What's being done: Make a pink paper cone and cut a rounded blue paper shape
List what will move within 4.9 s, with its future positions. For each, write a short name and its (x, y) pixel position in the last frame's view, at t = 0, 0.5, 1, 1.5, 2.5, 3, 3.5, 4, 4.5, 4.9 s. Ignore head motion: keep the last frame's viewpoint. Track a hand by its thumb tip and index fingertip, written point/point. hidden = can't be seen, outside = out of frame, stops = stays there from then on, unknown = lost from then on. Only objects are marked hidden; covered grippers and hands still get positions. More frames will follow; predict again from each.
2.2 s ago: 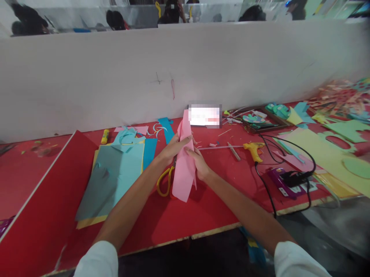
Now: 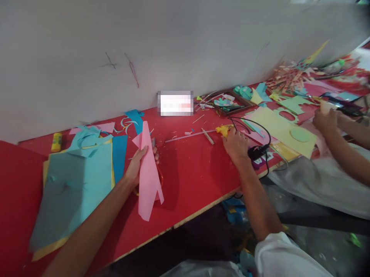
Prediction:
pink paper cone: (148, 172) (148, 173) (147, 173) (146, 175) (150, 178) (151, 179) (152, 179) (151, 179) (147, 178) (146, 177)
yellow hot glue gun: (224, 131) (225, 128) (212, 125) (208, 128) (166, 136) (160, 145) (159, 145) (158, 146) (169, 140) (167, 144)
right hand: (224, 138)/(231, 133) (225, 137)/(227, 133) (215, 135)/(214, 125) (205, 131)/(207, 128) (168, 140)/(167, 146) (162, 151)/(166, 153) (161, 151)/(162, 153) (160, 152)/(161, 152) (170, 144)/(171, 145) (168, 150)/(169, 149)

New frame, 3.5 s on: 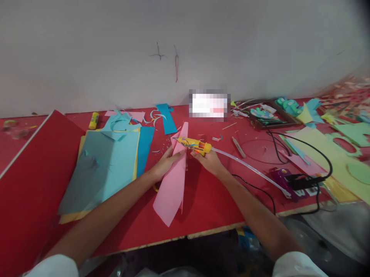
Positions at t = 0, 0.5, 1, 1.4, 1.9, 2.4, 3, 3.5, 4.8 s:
yellow hot glue gun: (196, 145) (195, 146) (207, 141) (202, 146) (201, 146) (203, 147) (203, 147) (205, 146) (207, 145)
left hand: (187, 150)/(185, 146) (187, 150)/(184, 146) (184, 148)/(180, 137) stops
right hand: (189, 151)/(188, 152) (189, 151)/(187, 151) (201, 146)/(198, 146) (195, 151)/(194, 149) (194, 151)/(194, 148) (195, 152)/(196, 150) (195, 153)/(196, 149) (196, 151)/(196, 150) (198, 151)/(198, 147)

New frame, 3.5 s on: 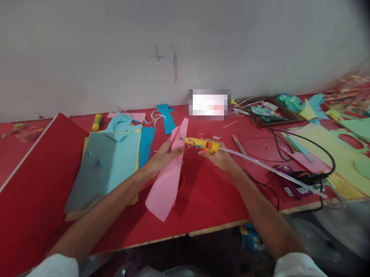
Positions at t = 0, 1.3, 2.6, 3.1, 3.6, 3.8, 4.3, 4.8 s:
pink paper cone: (169, 172) (170, 173) (172, 170) (177, 165) (184, 161) (185, 164) stops
left hand: (185, 146)/(180, 136) (185, 147)/(181, 136) (186, 146)/(185, 141) (188, 142)/(185, 140) (188, 140)/(186, 137) (190, 142)/(187, 140) (190, 141)/(189, 135) (191, 142)/(184, 136)
right hand: (196, 150)/(196, 149) (198, 150)/(198, 146) (192, 144)/(187, 142) (178, 161)/(172, 150) (180, 157)/(179, 153) (186, 153)/(179, 150) (186, 151)/(180, 148) (184, 151)/(177, 151)

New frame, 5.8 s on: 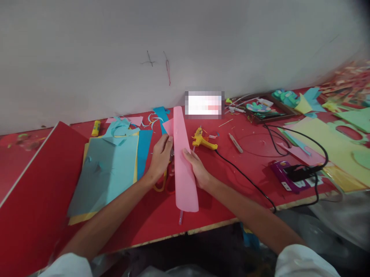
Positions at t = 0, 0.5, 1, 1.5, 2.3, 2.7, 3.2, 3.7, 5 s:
pink paper cone: (183, 160) (184, 161) (183, 168) (186, 168) (189, 167) (189, 168) (187, 166) (185, 169) (152, 145)
left hand: (173, 137)/(171, 147) (171, 145)/(173, 147) (175, 147)/(178, 149) (175, 151)/(179, 153) (180, 148)/(181, 153) (184, 148)/(181, 150) (177, 138)/(177, 144) (177, 136)/(184, 141) (113, 124)/(128, 127)
right hand: (182, 148)/(177, 151) (183, 147)/(176, 149) (180, 151)/(178, 148) (178, 151)/(182, 143) (184, 155)/(185, 142) (182, 158)/(181, 145) (177, 159)/(180, 140) (172, 160)/(181, 134) (178, 164)/(178, 154)

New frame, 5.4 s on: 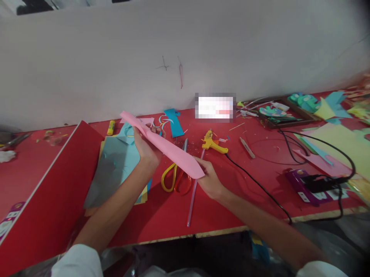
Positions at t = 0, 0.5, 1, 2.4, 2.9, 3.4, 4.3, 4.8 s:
pink paper cone: (165, 147) (163, 146) (170, 151) (170, 155) (168, 154) (167, 152) (167, 152) (166, 149)
left hand: (132, 122)/(149, 127) (129, 121)/(146, 126) (138, 122)/(154, 129) (145, 122)/(155, 129) (143, 123)/(153, 128) (134, 116)/(154, 126) (133, 116)/(152, 128) (127, 116)/(147, 126)
right hand: (183, 171)/(181, 158) (183, 172)/(179, 159) (187, 171)/(185, 153) (192, 173)/(174, 173) (193, 177)/(177, 177) (192, 176)/(177, 177) (191, 170)/(175, 168) (189, 166)/(191, 166)

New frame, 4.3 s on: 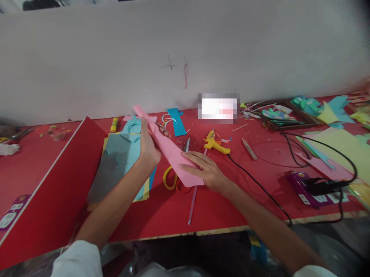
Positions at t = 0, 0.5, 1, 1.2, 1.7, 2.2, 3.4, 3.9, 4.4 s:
pink paper cone: (171, 150) (169, 147) (167, 142) (166, 142) (168, 144) (171, 146) (178, 151) (174, 150) (187, 166)
left hand: (138, 113)/(157, 126) (133, 113)/(151, 124) (127, 113)/(148, 122) (124, 112)/(147, 122) (129, 115)/(151, 124) (131, 115)/(153, 124) (142, 117)/(161, 128) (137, 116)/(156, 126) (172, 123)/(182, 136)
right hand: (194, 168)/(178, 166) (191, 165)/(193, 165) unknown

